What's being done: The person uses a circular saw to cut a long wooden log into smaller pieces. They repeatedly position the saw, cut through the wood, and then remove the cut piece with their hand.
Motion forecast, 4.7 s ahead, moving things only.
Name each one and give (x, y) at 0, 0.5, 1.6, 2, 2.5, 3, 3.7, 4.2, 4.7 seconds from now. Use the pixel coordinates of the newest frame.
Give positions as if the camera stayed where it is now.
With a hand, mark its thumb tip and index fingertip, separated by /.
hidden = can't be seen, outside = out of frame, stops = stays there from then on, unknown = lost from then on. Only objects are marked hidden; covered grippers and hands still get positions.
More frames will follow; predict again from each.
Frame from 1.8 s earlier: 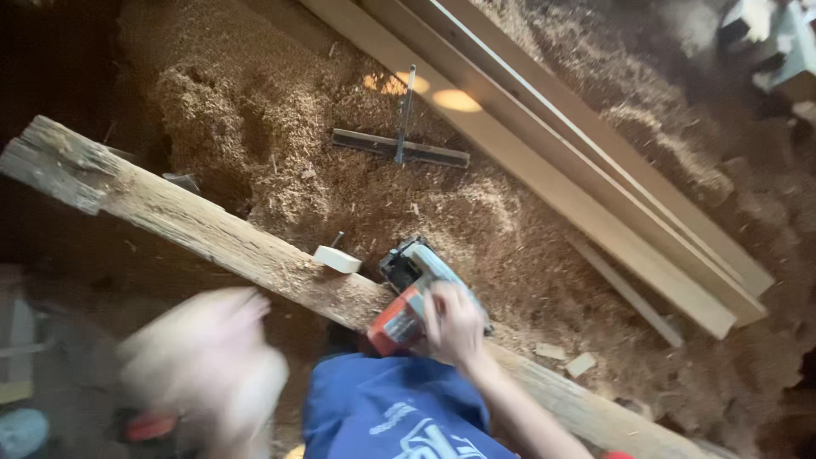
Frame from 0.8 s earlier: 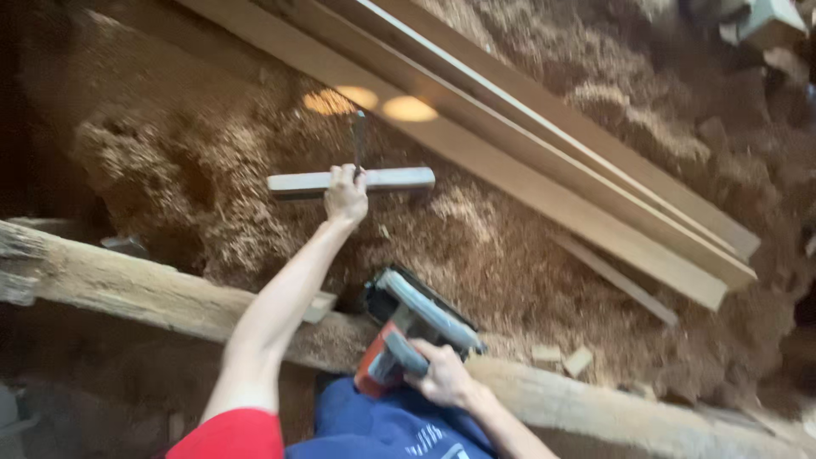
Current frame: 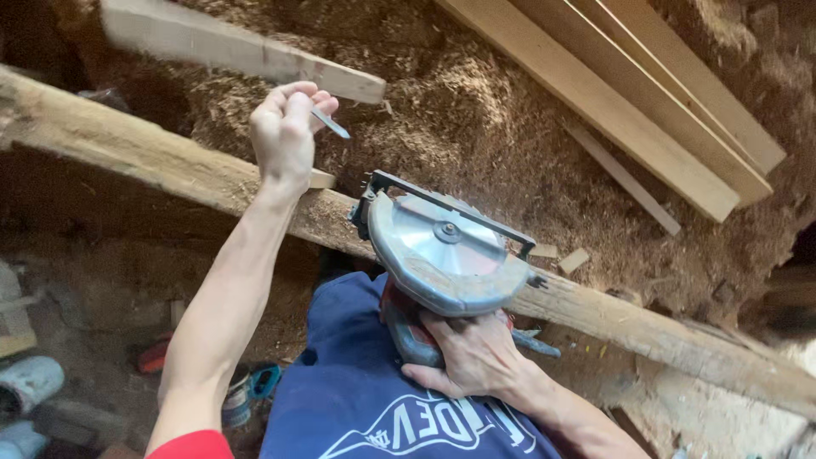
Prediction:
orange and grey circular saw: (441, 261) (428, 273) (382, 268) (378, 270) (380, 267) (387, 257) (379, 246) (392, 235) (398, 244)
T-shaped wooden saw guide with metal rod: (249, 54) (193, 70) (304, 2) outside (317, 54) (318, 108) (307, 105) (277, 113) (358, 137)
left hand: (298, 93)/(310, 80) (281, 106)/(275, 87) (304, 25)/(318, 52) (318, 29)/(326, 55) (329, 81)/(340, 102) (343, 143)/(349, 141) (356, 108)/(323, 82) (298, 200)/(291, 192) (334, 233)/(342, 232)
right hand: (410, 371)/(424, 309) (388, 391)/(404, 323) (343, 391)/(360, 323) (342, 392)/(356, 327) (343, 387)/(361, 323) (351, 372)/(367, 308) (357, 356)/(362, 297) (361, 347)/(374, 288) (395, 307)/(386, 266)

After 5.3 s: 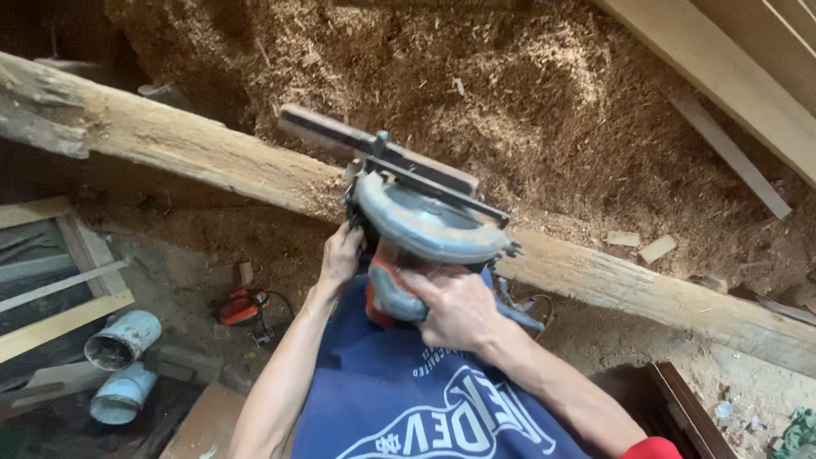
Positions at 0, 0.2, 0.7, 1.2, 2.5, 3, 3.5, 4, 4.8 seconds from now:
orange and grey circular saw: (422, 233) (411, 237) (406, 240) (405, 239) (406, 239) (409, 239) (408, 238) (398, 238) (398, 240)
T-shaped wooden saw guide with metal rod: (380, 150) (365, 157) (366, 156) (365, 156) (361, 156) (365, 158) (366, 159) (361, 158) (358, 161)
left hand: (358, 226)/(364, 231) (351, 234)/(359, 230) (334, 236)/(343, 250) (337, 241)/(343, 250) (332, 240)/(345, 243) (334, 240)/(347, 240) (338, 236)/(346, 246) (331, 238)/(341, 247) (328, 243)/(337, 251)
right hand: (431, 316)/(401, 272) (420, 312)/(393, 269) (417, 311)/(397, 269) (415, 312)/(393, 267) (412, 321)/(390, 272) (415, 318)/(390, 270) (410, 317)/(392, 273) stops

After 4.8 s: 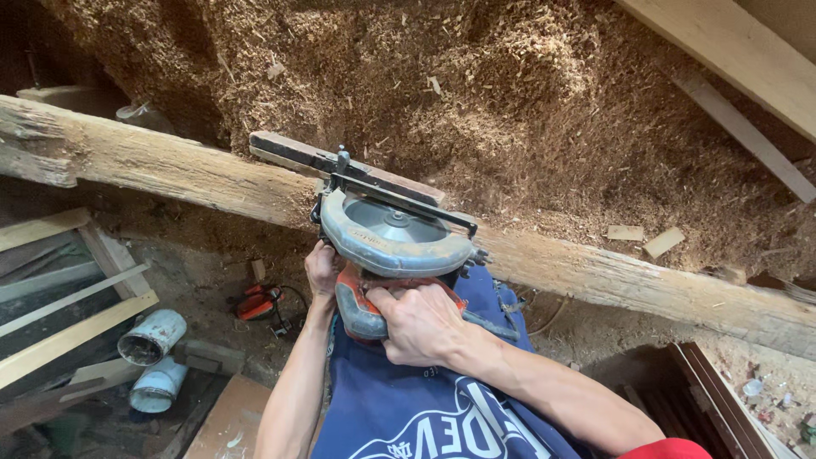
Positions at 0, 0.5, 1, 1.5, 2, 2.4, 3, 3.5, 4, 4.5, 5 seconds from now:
orange and grey circular saw: (393, 247) (392, 246) (389, 247) (385, 246) (381, 245) (379, 244) stops
left hand: (329, 248)/(340, 254) (334, 249)/(336, 255) (333, 249)/(332, 256) (348, 250)/(338, 246) (346, 246)/(340, 239) stops
right hand: (394, 334)/(377, 299) (391, 332)/(372, 297) (385, 331)/(367, 297) (370, 334)/(356, 295) (361, 331)/(345, 291) (352, 332)/(338, 290) (341, 330)/(328, 290) (337, 330)/(326, 289) (332, 329)/(323, 292) (326, 329)/(319, 293) (324, 326)/(318, 292)

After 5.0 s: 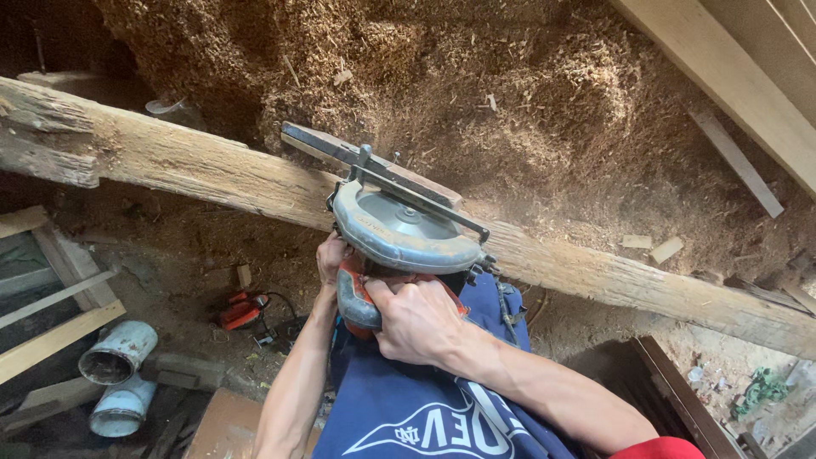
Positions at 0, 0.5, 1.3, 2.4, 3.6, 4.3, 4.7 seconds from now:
orange and grey circular saw: (403, 242) (403, 241) (395, 236) (527, 262) (450, 269) (439, 265) (433, 262)
T-shaped wooden saw guide with metal rod: (370, 166) (370, 164) (361, 161) (506, 179) (419, 182) (405, 179) (398, 179)
left hand: (351, 245)/(348, 250) (351, 242)/(347, 250) (351, 240)/(344, 237) (447, 238)/(447, 241) (386, 271)/(382, 260) (362, 261)/(370, 258) (369, 269)/(360, 264)
right hand: (387, 326)/(377, 292) (387, 325)/(376, 289) (380, 321)/(364, 279) (541, 336)/(538, 299) (480, 346)/(468, 310) (466, 343)/(454, 312) (463, 341)/(448, 306)

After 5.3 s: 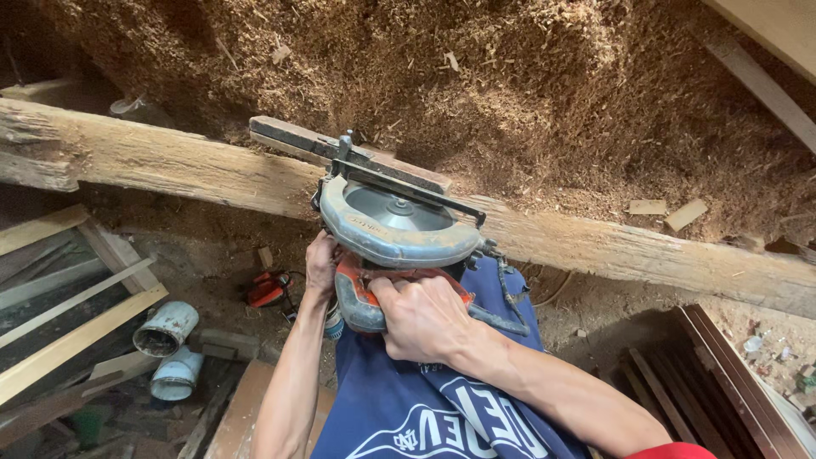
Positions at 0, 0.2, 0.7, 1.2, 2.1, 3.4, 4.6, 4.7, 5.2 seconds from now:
orange and grey circular saw: (396, 236) (397, 235) (402, 231) (405, 232) (396, 230) (382, 227) (357, 219) (348, 219) (406, 242)
T-shaped wooden saw guide with metal rod: (348, 156) (350, 154) (352, 155) (356, 156) (347, 155) (338, 153) (303, 151) (292, 149) (356, 161)
left hand: (331, 237)/(344, 239) (332, 237)/(344, 240) (338, 233)/(351, 235) (341, 238)/(346, 244) (332, 236)/(340, 247) (333, 236)/(336, 238) (312, 230)/(320, 226) (307, 230)/(313, 226) (339, 241)/(347, 246)
right hand: (397, 325)/(383, 290) (396, 326)/(383, 290) (396, 321)/(386, 289) (398, 322)/(387, 291) (385, 318)/(376, 290) (366, 316)/(361, 288) (338, 311)/(326, 276) (332, 310)/(313, 272) (391, 341)/(373, 299)

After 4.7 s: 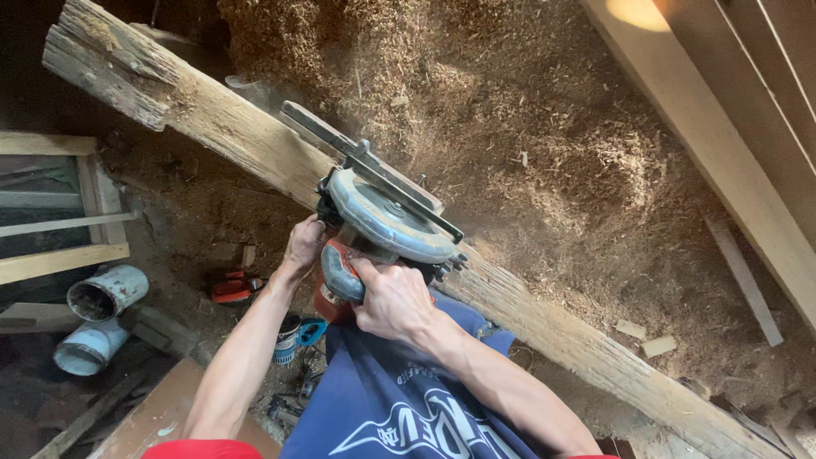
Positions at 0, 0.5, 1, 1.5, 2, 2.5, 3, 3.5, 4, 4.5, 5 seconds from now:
orange and grey circular saw: (383, 233) (429, 271) (426, 270) (421, 267) (415, 260) (413, 256) (412, 251) (412, 247) (411, 244) (402, 240) (445, 271)
T-shaped wooden saw guide with metal rod: (362, 157) (414, 187) (414, 187) (411, 184) (405, 179) (402, 179) (401, 175) (399, 172) (395, 169) (380, 160) (411, 172)
left hand: (328, 230)/(333, 229) (357, 250)/(359, 258) (356, 250)/(363, 257) (355, 247)/(366, 252) (350, 246)/(354, 255) (354, 249)/(350, 254) (347, 238)/(355, 245) (347, 235)/(357, 241) (347, 234)/(353, 240) (334, 225)/(347, 225) (366, 247)/(368, 244)
right hand: (359, 303)/(355, 263) (408, 347)/(406, 304) (416, 341)/(417, 311) (409, 338)/(408, 309) (405, 333)/(402, 297) (403, 330)/(398, 298) (396, 323)/(393, 293) (397, 318)/(393, 292) (398, 317)/(390, 285) (394, 315)/(381, 280) (456, 356)/(442, 313)

